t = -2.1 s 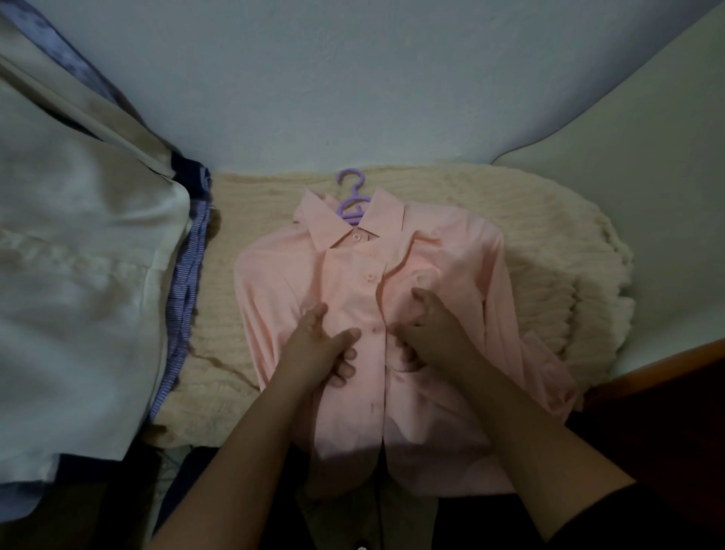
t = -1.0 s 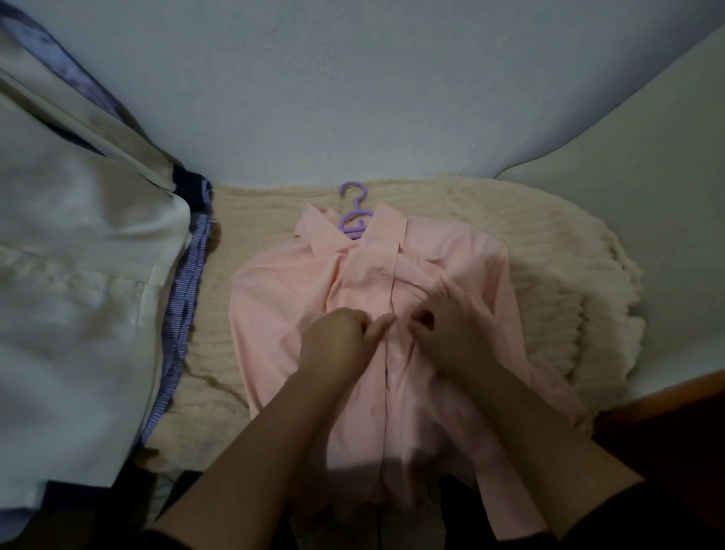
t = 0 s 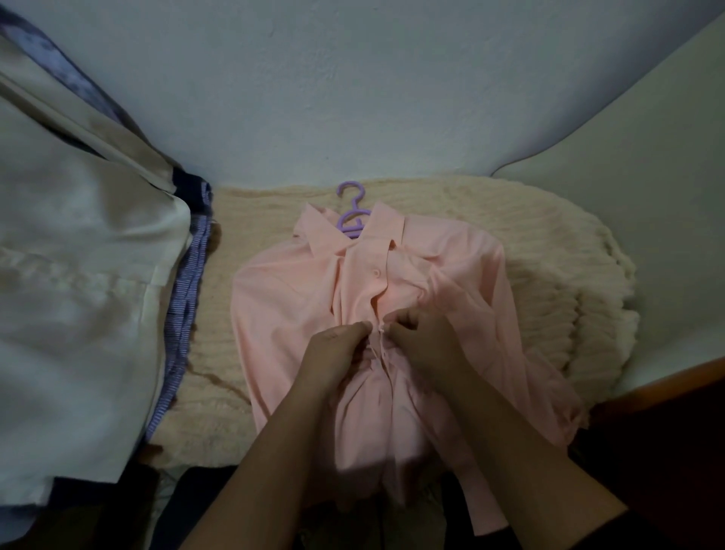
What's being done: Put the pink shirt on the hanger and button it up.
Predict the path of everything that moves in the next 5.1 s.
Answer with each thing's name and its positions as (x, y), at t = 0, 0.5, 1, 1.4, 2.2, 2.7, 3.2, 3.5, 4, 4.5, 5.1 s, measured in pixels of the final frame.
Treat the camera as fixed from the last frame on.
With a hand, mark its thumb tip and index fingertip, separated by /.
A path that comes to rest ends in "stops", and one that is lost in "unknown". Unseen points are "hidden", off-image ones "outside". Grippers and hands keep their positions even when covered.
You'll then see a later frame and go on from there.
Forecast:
pink shirt: (383, 346) (382, 348) (384, 351) (387, 352) (384, 352) (388, 362) (390, 361) (390, 353) stops
left hand: (367, 323)/(373, 340) (373, 331)/(379, 338) (387, 342)/(384, 342) (386, 340)/(384, 340) (390, 411)/(377, 425) (372, 407)/(377, 420) (382, 387)/(390, 398) (382, 379)/(390, 392) (388, 393)/(391, 387) (386, 391)/(389, 388) (365, 381)/(372, 369)
right hand: (388, 321)/(382, 327) (391, 329)/(382, 326) (395, 330)/(384, 325) (390, 333)/(386, 325) (420, 400)/(410, 385) (420, 405)/(414, 398) (401, 389)/(390, 380) (401, 376)/(391, 370) (401, 390)/(386, 386) (390, 389)/(385, 380) (406, 387)/(398, 371)

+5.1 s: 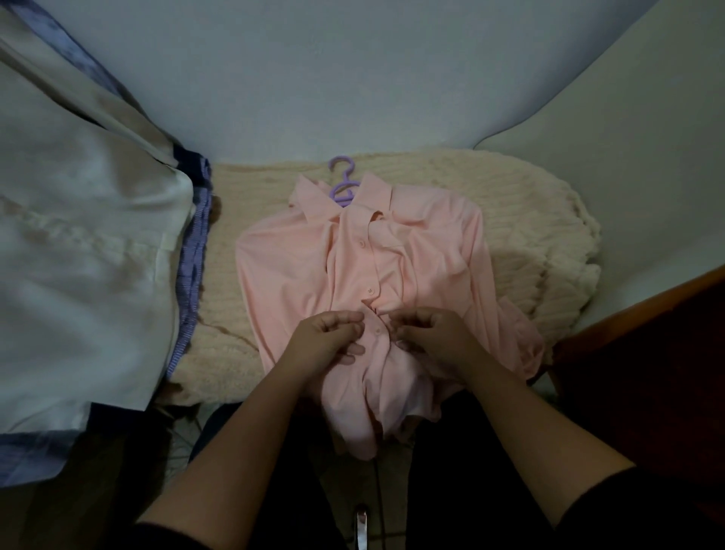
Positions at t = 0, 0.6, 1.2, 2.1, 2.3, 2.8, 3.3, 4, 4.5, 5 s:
pink shirt: (376, 304) (360, 275) (357, 265) (363, 277) (363, 278) (367, 274) (367, 274) (366, 270) (361, 268) (366, 213)
purple plastic hanger: (344, 185) (344, 185) (344, 185) (348, 186) (346, 186) (349, 173) (349, 174) (346, 194) (343, 200) (342, 72)
left hand: (357, 329)/(363, 319) (329, 187)/(322, 185) (314, 188)/(309, 174) (344, 212)/(337, 206) (341, 215)/(337, 212) (311, 199)/(327, 180) (317, 186)/(316, 183) (318, 187)/(307, 180) (304, 190)/(308, 184) (287, 57)/(296, 72)
right hand: (393, 333)/(386, 318) (368, 194)/(360, 184) (363, 183)/(366, 169) (365, 196)/(361, 190) (364, 197)/(358, 185) (392, 191)/(369, 174) (377, 169)/(378, 198) (349, 175)/(348, 146) (342, 203)/(334, 165) (335, 79)/outside

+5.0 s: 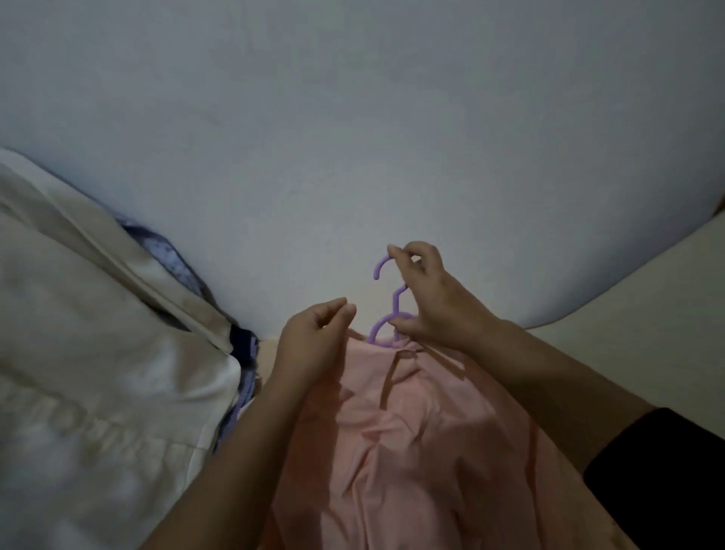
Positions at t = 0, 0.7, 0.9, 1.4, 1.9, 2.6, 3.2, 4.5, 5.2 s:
pink shirt: (413, 454) (538, 460) (599, 498) (693, 504) (717, 409) outside (560, 262) outside outside
purple plastic hanger: (394, 313) outside hidden hidden hidden hidden hidden outside hidden
left hand: (349, 304)/(354, 309) (530, 27)/outside unknown

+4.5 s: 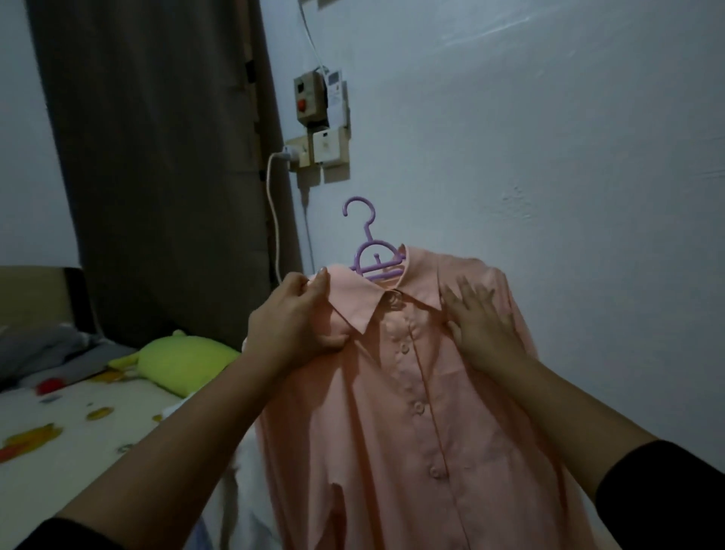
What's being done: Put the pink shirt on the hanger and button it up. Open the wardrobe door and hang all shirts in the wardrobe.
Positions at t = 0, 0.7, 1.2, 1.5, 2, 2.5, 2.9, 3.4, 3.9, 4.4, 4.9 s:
pink shirt: (413, 408) (325, 443) (347, 473) (347, 473) (347, 473) (347, 473) hidden hidden hidden hidden hidden
left hand: (348, 333)/(326, 262) (263, 351)/(246, 358) (313, 367)/(298, 346) (381, 403)/(360, 372) (621, 515)/(566, 436) outside unknown
right hand: (445, 318)/(443, 280) (324, 372)/(334, 341) (358, 387)/(367, 350) (420, 417)/(430, 372) (665, 544)/(671, 474) outside unknown

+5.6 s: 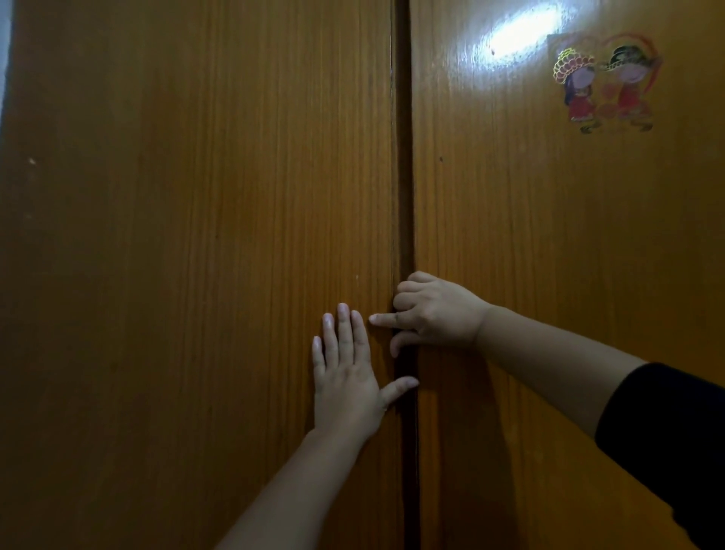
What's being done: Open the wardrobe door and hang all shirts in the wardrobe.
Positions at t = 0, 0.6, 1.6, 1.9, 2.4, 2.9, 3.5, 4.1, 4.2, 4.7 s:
wooden wardrobe door with sticker: (566, 261) (601, 265) outside outside hidden hidden hidden hidden hidden hidden
left hand: (414, 367)/(350, 311) (417, 387)/(358, 311) outside/(551, 370) outside/(698, 376) unknown
right hand: (389, 341)/(371, 314) (385, 340)/(373, 315) (635, 361)/(639, 238) outside unknown

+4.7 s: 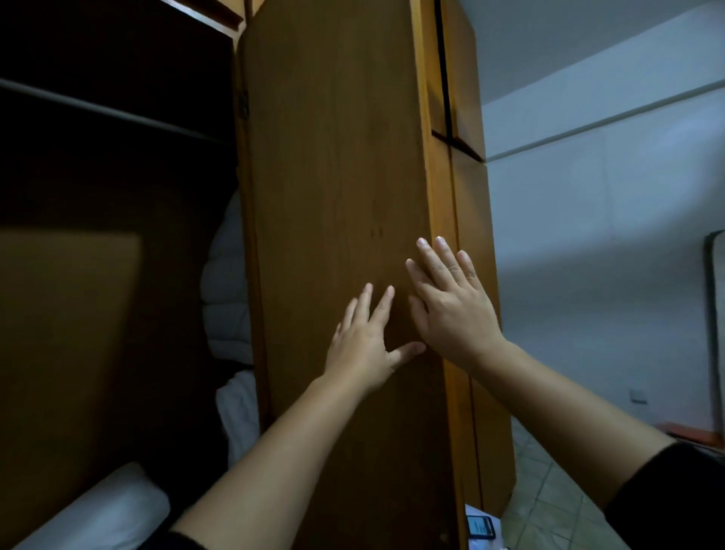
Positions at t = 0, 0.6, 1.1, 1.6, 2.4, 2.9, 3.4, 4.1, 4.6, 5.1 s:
left hand: (423, 339)/(391, 281) (139, 416)/(107, 353) outside unknown
right hand: (413, 294)/(412, 265) (174, 389)/(185, 344) outside unknown

